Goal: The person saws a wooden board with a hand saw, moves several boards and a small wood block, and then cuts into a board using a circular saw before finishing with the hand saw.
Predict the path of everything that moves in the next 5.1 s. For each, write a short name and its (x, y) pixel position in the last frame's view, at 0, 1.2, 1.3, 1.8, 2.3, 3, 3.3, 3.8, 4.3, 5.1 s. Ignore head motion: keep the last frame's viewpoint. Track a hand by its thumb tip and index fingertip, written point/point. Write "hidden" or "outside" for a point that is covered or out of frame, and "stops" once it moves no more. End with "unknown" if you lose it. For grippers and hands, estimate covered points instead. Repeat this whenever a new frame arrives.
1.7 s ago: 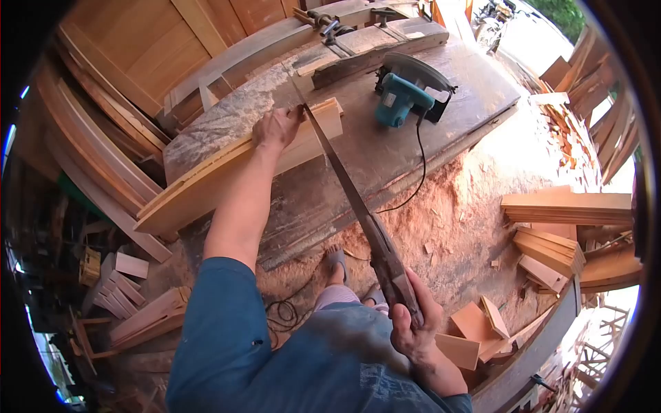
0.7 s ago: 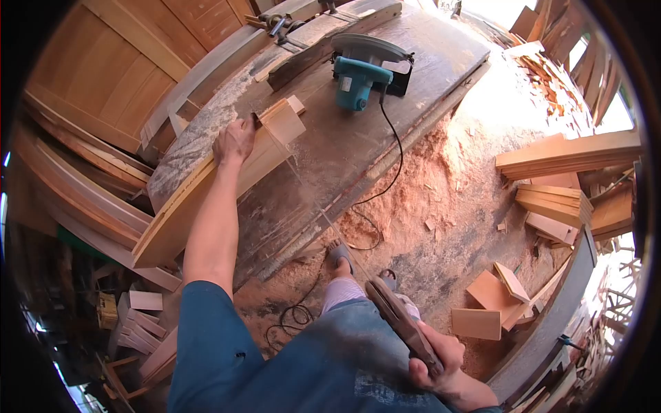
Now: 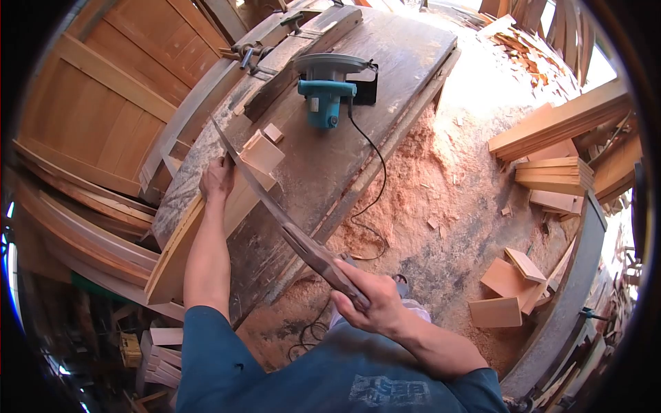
hand saw with brown handle: (289, 227) (230, 161) (235, 172) (232, 183) stops
pale grooved board with tenon: (207, 219) (215, 264) (208, 265) (205, 263) (208, 286) (242, 350) outside outside outside outside
small wood block: (273, 133) (273, 133) (273, 133) (279, 152) (289, 170) (294, 168) (307, 186) (345, 277) (386, 235) (381, 253)
left hand: (229, 150)/(226, 161) (205, 263)/(191, 249) (192, 255)/(182, 248) (286, 239)/(311, 229) (292, 282)/(294, 270) (301, 384)/(298, 377) outside outside outside outside
right hand: (333, 297)/(335, 260) (260, 150)/(254, 160) (257, 164)/(262, 172) (282, 169)/(269, 155) (289, 181)/(276, 169) (297, 181)/(292, 169) (310, 203)/(307, 188) (351, 293)/(344, 281) (391, 245)/(396, 240) (385, 269)/(387, 260)

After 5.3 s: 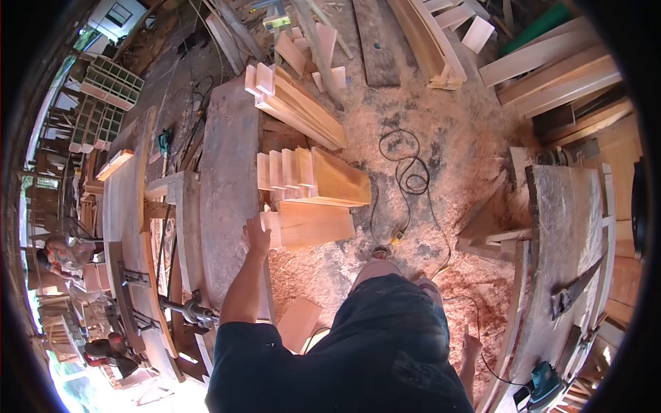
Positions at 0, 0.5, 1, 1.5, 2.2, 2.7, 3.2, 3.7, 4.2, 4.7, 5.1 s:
pale grooved board with tenon: (309, 225) (306, 223) (317, 183) stops
small wood block: (466, 330) (449, 355) (407, 403) outside hidden hidden hidden hidden hidden hidden hidden
left hand: (268, 232)/(261, 216) (272, 237)/(262, 216) (403, 349)/(402, 342) (431, 366)/(431, 359) (451, 380)/(450, 376) outside outside outside outside outside outside
right hand: (466, 335)/(464, 338) (448, 359)/(447, 360) (404, 406)/(400, 401) (353, 412)/(350, 410) outside outside outside outside outside outside outside

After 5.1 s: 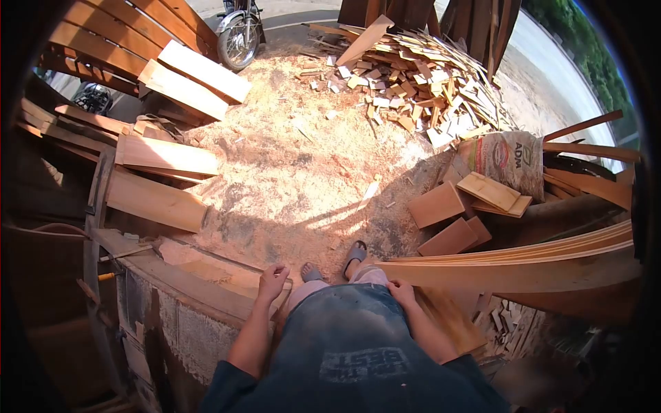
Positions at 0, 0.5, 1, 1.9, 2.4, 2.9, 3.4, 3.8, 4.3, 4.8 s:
left hand: (288, 270)/(283, 267) (315, 252)/(313, 256) (352, 194)/(343, 196) (309, 108)/(306, 115) (330, 127)/(329, 137) (318, 39)/(318, 41) (243, 71)/(235, 83) (260, 77)/(243, 84) (381, 241)/(385, 236) (447, 350)/(460, 357)
right hand: (388, 283)/(391, 283) (439, 217)/(439, 224) (449, 160)/(446, 159) (408, 103)/(411, 109) (383, 41)/(385, 44) (365, 77)/(370, 81) (274, 79)/(276, 81) (235, 152)/(237, 155) (275, 264)/(274, 269) (317, 323)/(319, 324)

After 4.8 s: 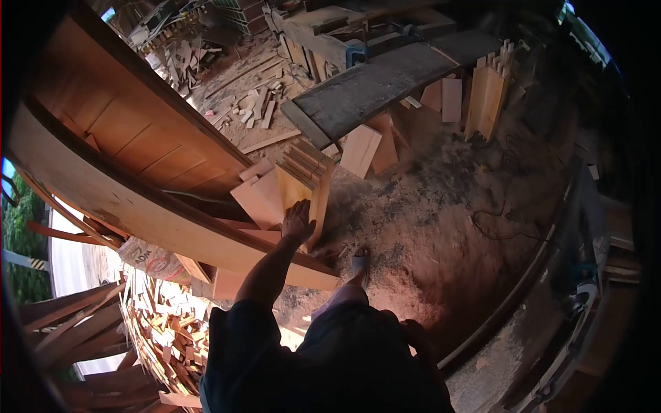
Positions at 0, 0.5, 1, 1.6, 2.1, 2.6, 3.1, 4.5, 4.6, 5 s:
golden wooden board with slotted ends: (295, 201) (310, 219) (335, 222) (492, 135) (514, 117) (543, 150) (559, 180) (585, 209) stops
left hand: (314, 222)/(308, 199) (314, 218)/(324, 202) (338, 217)/(338, 208) (512, 112)/(499, 91) (461, 30)/(452, 40) (533, 76)/(526, 77) (574, 125)/(568, 124) (593, 220)/(595, 226) (596, 219)/(597, 225) (585, 246)/(585, 250)
right hand: (397, 332)/(397, 326) (432, 277)/(432, 276) (455, 250)/(454, 254) (493, 187)/(482, 196) (556, 141)/(546, 137) (569, 187)/(562, 189) (576, 191)/(567, 191) (592, 261)/(591, 269) stops

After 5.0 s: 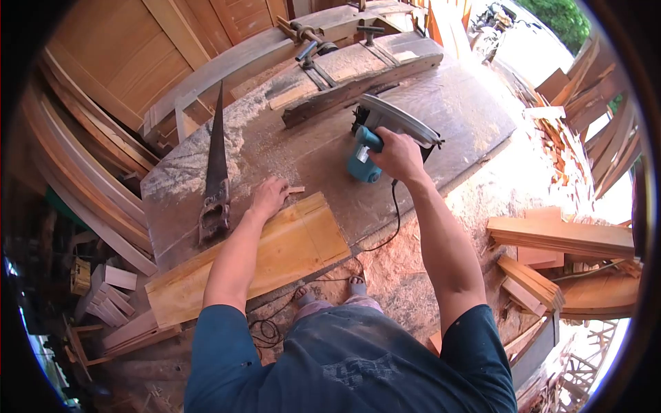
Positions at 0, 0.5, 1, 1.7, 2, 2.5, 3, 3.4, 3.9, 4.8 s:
golden wooden board with slotted ends: (258, 258) (258, 258) (237, 267) (234, 267) (235, 266) stops
teal circular saw: (382, 142) (385, 142) (383, 138) (353, 301) (304, 303) (300, 298) (297, 293) (297, 292) (296, 291) (297, 287)
thin wood strip: (295, 190) (251, 131) hidden hidden hidden hidden hidden hidden hidden hidden
left hand: (287, 193)/(286, 186) (249, 134)/(242, 130) (282, 224)/(264, 206) (274, 237)/(256, 216) (280, 252)/(259, 216) (276, 261)/(260, 212) (273, 257)/(260, 212) (273, 256)/(260, 212) (272, 254)/(260, 212) (269, 247)/(259, 212)
right hand: (373, 152)/(377, 140) (376, 153)/(380, 140) (377, 146)/(375, 135) (337, 326)/(345, 314) (278, 326)/(290, 313) (276, 318)/(288, 312) (274, 314)/(286, 310) (274, 314)/(286, 309) (273, 313)/(283, 307) (273, 309)/(285, 303)

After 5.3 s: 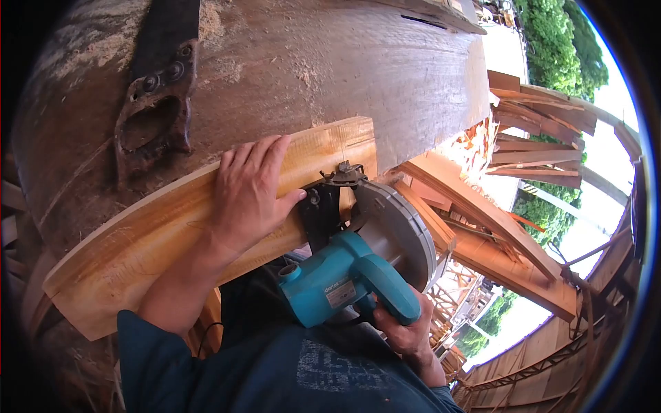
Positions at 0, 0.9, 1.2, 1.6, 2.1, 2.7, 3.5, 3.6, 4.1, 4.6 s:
golden wooden board with slotted ends: (207, 225) (198, 217) (196, 216) (189, 212) (181, 207) (172, 199) (162, 193) (161, 191) (157, 182) (166, 228)
teal circular saw: (356, 258) (353, 236) (352, 228) (350, 219) (348, 203) (344, 184) (342, 171) (342, 169) (340, 154) (357, 75)
left hand: (297, 192)/(288, 135) (289, 178)/(283, 137) (282, 165)/(276, 138) (253, 142)/(260, 137) (246, 139)/(256, 130) (235, 135)/(253, 128) (225, 123)/(249, 128) (224, 121)/(248, 128) (215, 105)/(247, 122) (212, 134)/(230, 121)
right hand: (374, 313)/(379, 297) (375, 299)/(379, 281) (375, 293)/(380, 272) (375, 286)/(380, 267) (376, 274)/(379, 254) (374, 262)/(381, 238) (376, 250)/(383, 227) (376, 248)/(382, 226) (377, 231)/(384, 214) (387, 134)/(392, 105)

